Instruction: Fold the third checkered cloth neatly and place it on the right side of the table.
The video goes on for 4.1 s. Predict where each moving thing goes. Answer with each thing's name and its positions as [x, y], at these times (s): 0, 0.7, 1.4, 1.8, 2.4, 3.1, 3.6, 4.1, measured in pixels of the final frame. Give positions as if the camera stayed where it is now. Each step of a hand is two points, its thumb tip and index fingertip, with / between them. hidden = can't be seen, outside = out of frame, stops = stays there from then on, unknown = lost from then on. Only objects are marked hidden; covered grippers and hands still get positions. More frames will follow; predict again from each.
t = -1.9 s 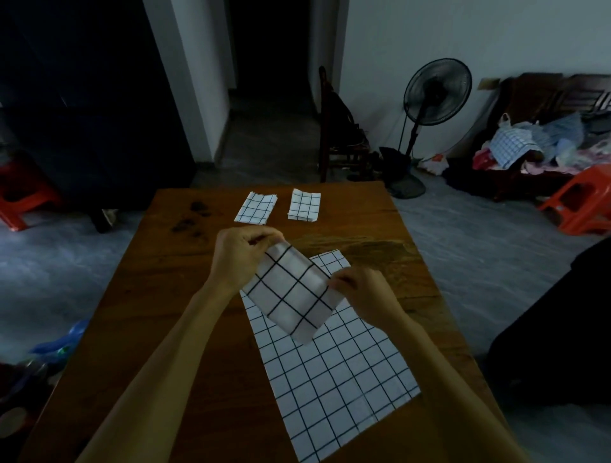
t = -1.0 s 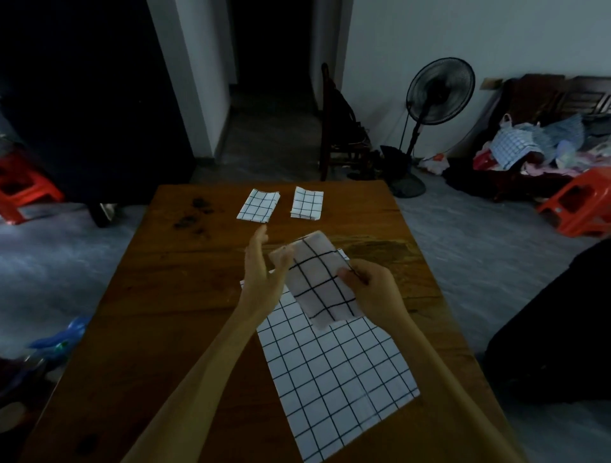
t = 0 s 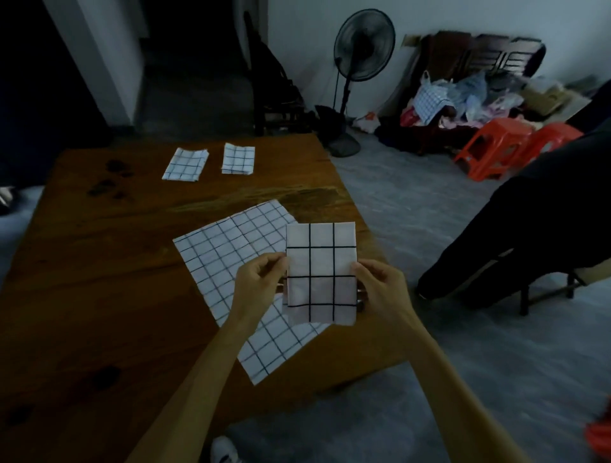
white checkered cloth: [321, 273] [530, 288] [471, 185] [442, 141] [364, 102] [282, 78] [268, 104] [279, 152]
left hand: [286, 259]/[291, 256] [525, 270]/[528, 266] [460, 169]/[460, 168] [438, 126]/[441, 123] [356, 92]/[359, 89] [281, 71]/[280, 68] [277, 102]/[275, 104] [293, 145]/[296, 155]
right hand: [352, 264]/[347, 264] [574, 286]/[567, 282] [492, 173]/[487, 173] [455, 129]/[452, 129] [373, 89]/[370, 91] [278, 65]/[278, 62] [258, 91]/[258, 91] [266, 145]/[267, 150]

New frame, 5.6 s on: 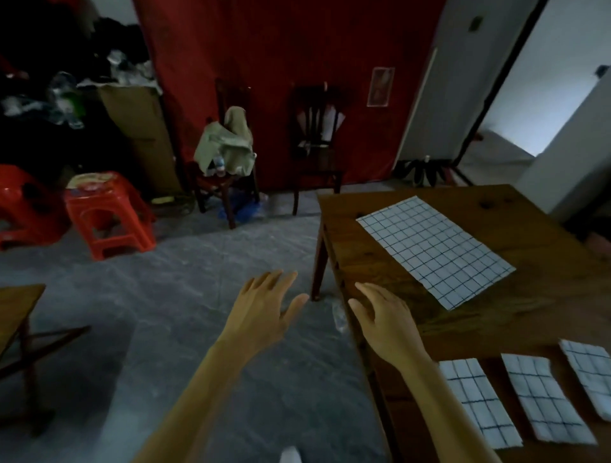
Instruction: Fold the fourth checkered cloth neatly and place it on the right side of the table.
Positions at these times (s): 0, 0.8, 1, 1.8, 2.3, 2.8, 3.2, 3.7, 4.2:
white checkered cloth: [433, 248] [433, 248] [433, 248] [433, 248] [433, 248] [433, 248] [421, 247] [421, 247] [421, 235]
left hand: [305, 293]/[294, 270] [296, 164]/[300, 156] [300, 150]/[306, 150] [373, 153]/[385, 155] [397, 182]/[405, 188] [402, 196]/[408, 202] [405, 198]/[406, 200] [394, 198]/[402, 203] [410, 186]/[409, 189]
right hand: [353, 298]/[355, 280] [322, 181]/[331, 177] [322, 165]/[331, 163] [372, 167]/[381, 172] [377, 192]/[383, 201] [378, 205]/[383, 215] [375, 205]/[378, 213] [377, 208]/[376, 211] [380, 196]/[383, 200]

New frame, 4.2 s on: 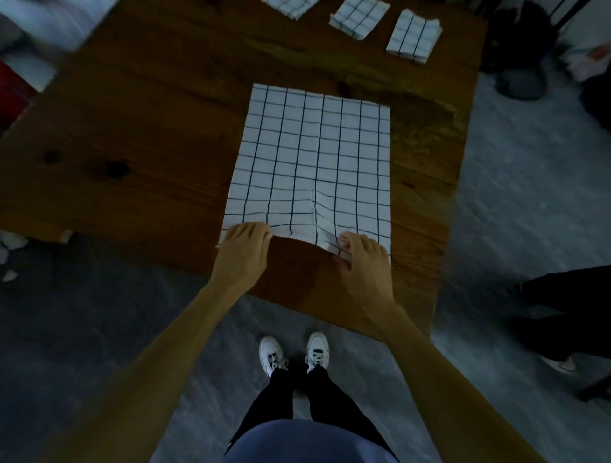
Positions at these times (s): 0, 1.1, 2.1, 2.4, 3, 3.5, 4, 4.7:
white checkered cloth: [313, 167] [344, 197] [305, 148] [305, 141] [315, 131] [316, 130] [310, 139] [311, 139]
left hand: [267, 235]/[267, 238] [169, 191]/[173, 151] outside [248, 37]/[255, 35] [255, 146]/[258, 141] [292, 99]/[290, 82] [296, 135]/[304, 123] [309, 122]/[303, 100]
right hand: [337, 255]/[341, 240] [509, 182]/[507, 167] [386, 25]/[388, 41] [377, 70]/[380, 75] [364, 171]/[362, 169] [341, 133]/[342, 119] [327, 113]/[334, 101] [328, 122]/[336, 112]

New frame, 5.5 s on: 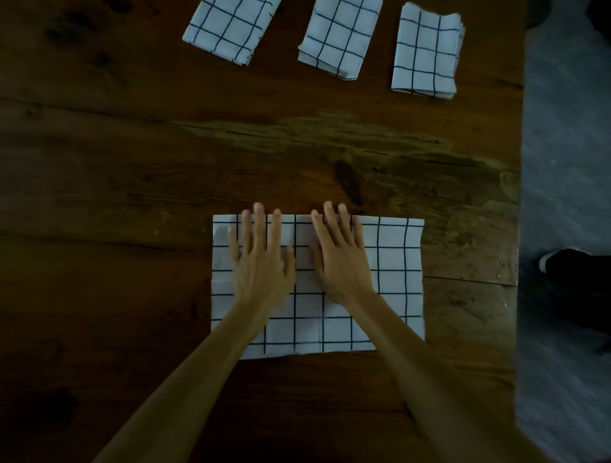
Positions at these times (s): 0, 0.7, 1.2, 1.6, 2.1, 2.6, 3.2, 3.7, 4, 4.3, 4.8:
white checkered cloth: [318, 284] [318, 284] [318, 284] [318, 284] [318, 284] [318, 284] [318, 284] [319, 292] [321, 293] [326, 317] outside
left hand: [290, 247]/[274, 211] [298, 237]/[284, 204] [303, 245]/[291, 208] [271, 247]/[240, 214] [268, 247]/[251, 212] [294, 244]/[281, 211] [316, 230]/[310, 203] [317, 229]/[323, 212] [334, 227]/[336, 222] [339, 222]/[342, 174] [519, 389]/[553, 289]
right hand: [309, 244]/[316, 213] [307, 238]/[310, 209] [317, 243]/[320, 211] [376, 240]/[386, 213] [357, 239]/[360, 213] [317, 242]/[319, 218] [340, 230]/[342, 199] [336, 228]/[333, 219] [339, 230]/[340, 226] [353, 230]/[352, 230] [564, 373]/[534, 331]

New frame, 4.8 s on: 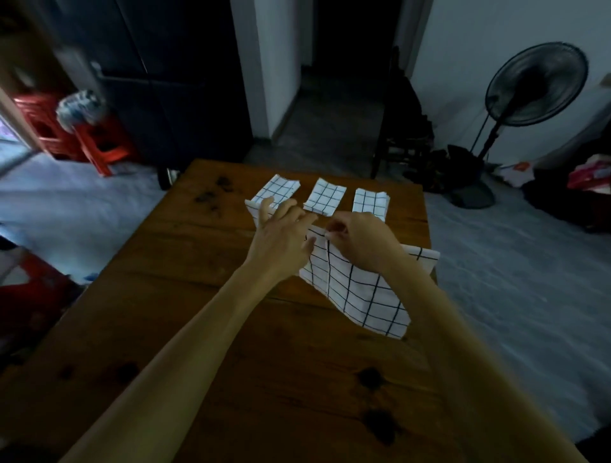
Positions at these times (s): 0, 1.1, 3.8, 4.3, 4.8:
white checkered cloth: [344, 272] [310, 283] hidden hidden [323, 273]
left hand: [317, 235]/[316, 210] [319, 238]/[326, 229] unknown
right hand: [326, 231]/[325, 228] [346, 225]/[330, 221] unknown

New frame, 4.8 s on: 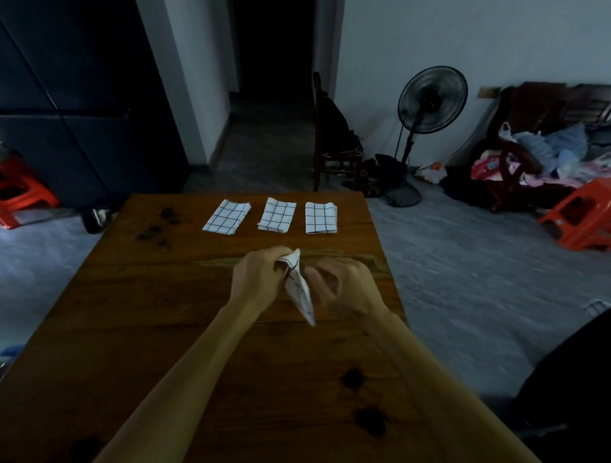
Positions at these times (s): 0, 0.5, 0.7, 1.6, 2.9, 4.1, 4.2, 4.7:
white checkered cloth: [299, 284] [298, 293] [295, 287] [279, 276] [301, 274] [306, 288] [307, 294] [297, 286]
left hand: [286, 260]/[291, 249] [278, 259]/[291, 246] [278, 240]/[288, 243] [270, 233]/[273, 228] [274, 241]/[277, 235] [306, 258]/[310, 258] [317, 261]/[322, 260] [290, 247]/[293, 243]
right hand: [309, 268]/[309, 272] [309, 260]/[304, 263] [314, 260]/[310, 265] [337, 270]/[332, 272] [325, 250]/[318, 255] [334, 279]/[332, 285] [315, 269]/[316, 276] [332, 280]/[329, 290]

